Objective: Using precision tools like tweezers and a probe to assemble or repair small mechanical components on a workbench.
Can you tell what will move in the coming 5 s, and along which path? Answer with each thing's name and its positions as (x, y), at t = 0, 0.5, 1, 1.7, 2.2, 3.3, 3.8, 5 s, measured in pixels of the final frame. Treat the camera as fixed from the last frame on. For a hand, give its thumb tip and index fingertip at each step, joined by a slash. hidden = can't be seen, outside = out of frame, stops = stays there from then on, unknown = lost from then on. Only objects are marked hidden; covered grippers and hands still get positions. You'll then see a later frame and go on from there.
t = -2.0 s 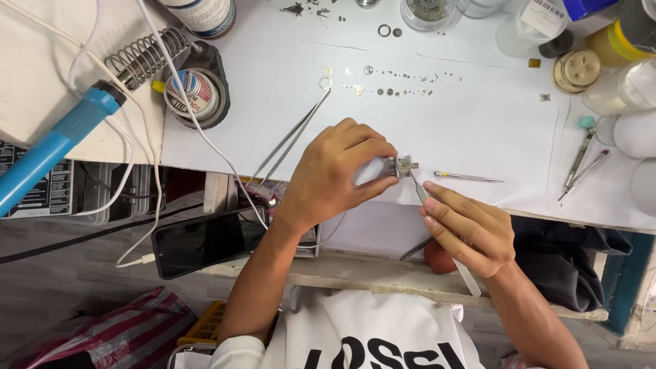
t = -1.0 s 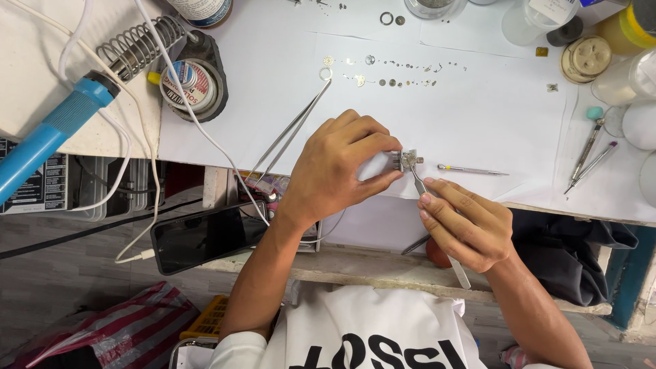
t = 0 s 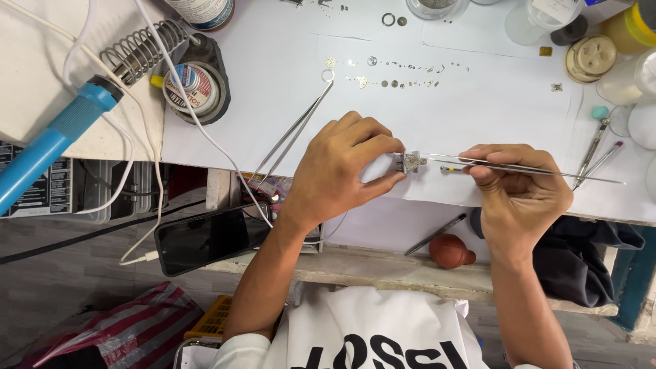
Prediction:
small metal holder with watch movement: (411, 162) (410, 162) (411, 161) (408, 160) (395, 136) (396, 141) (396, 141) (399, 145)
fine steel tweezers: (525, 169) (514, 169) (514, 169) (530, 159) (484, 201) (485, 198) (483, 198) (489, 205)
left hand: (402, 170)/(397, 153) (404, 171)/(397, 153) (402, 170)/(397, 152) (399, 167)/(394, 152) (386, 149)/(381, 132) (384, 151)/(383, 137) (384, 151)/(383, 137) (391, 151)/(384, 139)
right hand: (473, 163)/(491, 159) (464, 160)/(482, 160) (464, 160)/(483, 162) (483, 155)/(503, 149) (447, 181)/(468, 189) (444, 180)/(465, 186) (443, 180)/(463, 184) (448, 182)/(469, 190)

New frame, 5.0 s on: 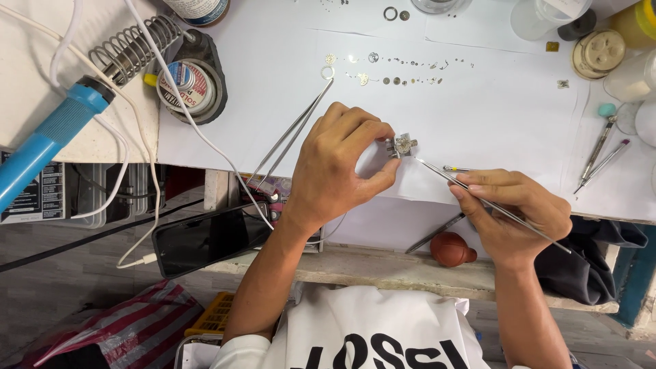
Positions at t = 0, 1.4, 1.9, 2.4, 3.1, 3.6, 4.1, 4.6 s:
small metal holder with watch movement: (402, 146) (407, 151) (406, 151) (408, 151) (413, 151) stops
fine steel tweezers: (493, 206) (473, 210) (636, 199) (507, 140) (502, 140) stops
precision screwdriver with yellow band: (475, 171) (475, 171) (475, 171) (475, 171) (503, 120) (471, 131) (456, 144) (453, 139)
left hand: (393, 151)/(386, 140) (401, 160)/(391, 144) (400, 160)/(390, 144) (401, 157)/(393, 142) (407, 155)/(405, 140) stops
right hand: (451, 183)/(473, 191) (439, 186)/(460, 195) (643, 199)/(622, 178) (512, 146)/(522, 128) (460, 141)/(532, 87) (444, 141)/(504, 118) (438, 146)/(487, 137) (435, 142)/(481, 129)

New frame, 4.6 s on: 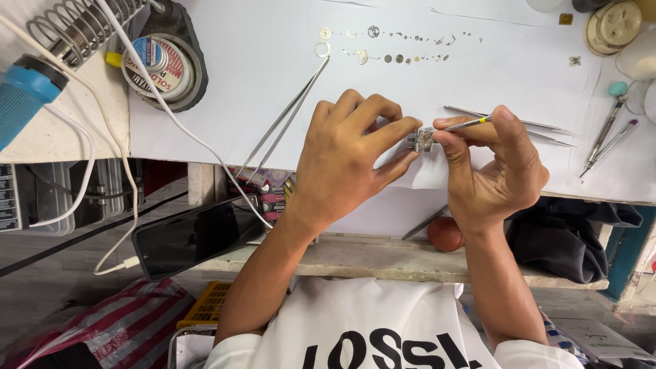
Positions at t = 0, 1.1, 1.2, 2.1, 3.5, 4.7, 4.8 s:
precision screwdriver with yellow band: (466, 124) (464, 123) (464, 124) (459, 128) (469, 123) (456, 133) (454, 134)
right hand: (443, 127)/(502, 113) (440, 128)/(497, 111) (441, 127)/(496, 113) (434, 129)/(484, 122) (448, 124)/(505, 112) (441, 126)/(482, 129) (435, 128)/(480, 130)

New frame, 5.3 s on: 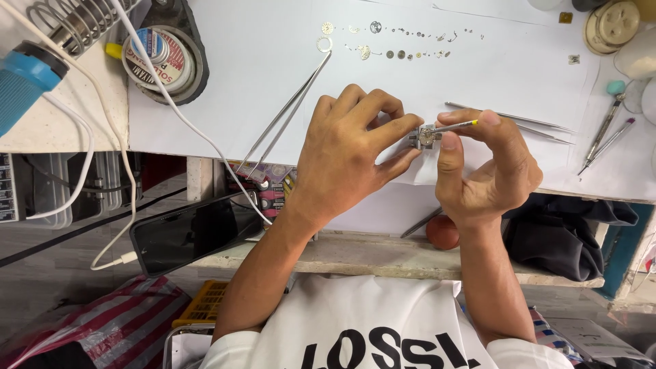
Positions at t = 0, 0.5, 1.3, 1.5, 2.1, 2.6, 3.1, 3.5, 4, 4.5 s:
fine steel tweezers: (509, 120) (509, 120) (509, 120) (509, 120) (509, 120) (509, 120) (509, 120) (510, 119) (583, 171) (508, 157)
precision screwdriver with yellow band: (458, 126) (456, 128) (459, 129) (458, 131) (460, 128) (492, 131) (546, 94) (556, 96) stops
right hand: (456, 130)/(486, 116) (442, 126)/(482, 124) (452, 129)/(484, 122) (444, 133)/(475, 126) (452, 127)/(475, 118) (482, 132)/(490, 130) (551, 103)/(541, 89) (541, 130)/(539, 109) (559, 196)/(554, 184) (489, 128)/(486, 117)

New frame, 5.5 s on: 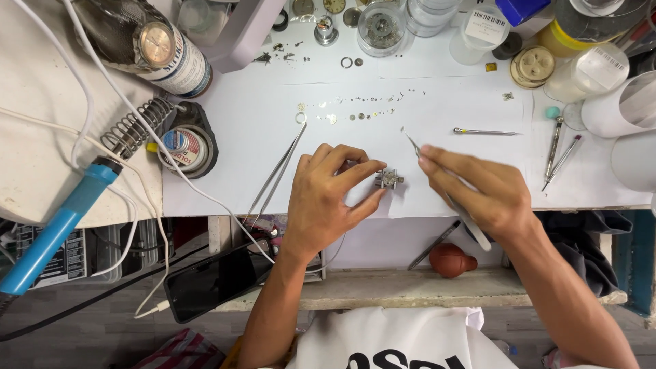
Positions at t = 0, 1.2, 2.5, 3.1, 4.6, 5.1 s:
fine steel tweezers: (450, 195) (445, 231) (442, 228) (441, 229) (453, 232) (455, 231)
right hand: (436, 169)/(422, 167) (433, 229)/(420, 213) (436, 227)/(419, 214) (437, 228)/(419, 213) (426, 203)/(423, 207) (429, 201)/(425, 207)

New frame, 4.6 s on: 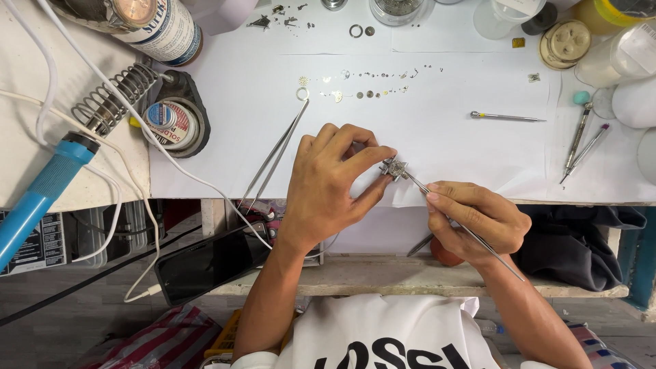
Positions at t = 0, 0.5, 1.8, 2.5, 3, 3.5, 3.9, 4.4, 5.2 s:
fine steel tweezers: (463, 225) (466, 225) (457, 227) (491, 213) (459, 208) (453, 204) (450, 203) (453, 197) (453, 192)
left hand: (387, 172)/(391, 157) (389, 172)/(391, 158) (403, 176)/(387, 160) (401, 175)/(385, 157) (397, 173)/(387, 155) (393, 175)/(390, 153) (394, 173)/(391, 152) (394, 170)/(391, 149) (387, 163)/(388, 143)
right hand: (435, 193)/(432, 198) (438, 191)/(433, 197) (432, 191)/(427, 195) (461, 181)/(474, 183) (442, 172)/(441, 170) (431, 175)/(433, 173) (435, 179)/(429, 175) (437, 175)/(435, 172) (436, 170)/(434, 170)

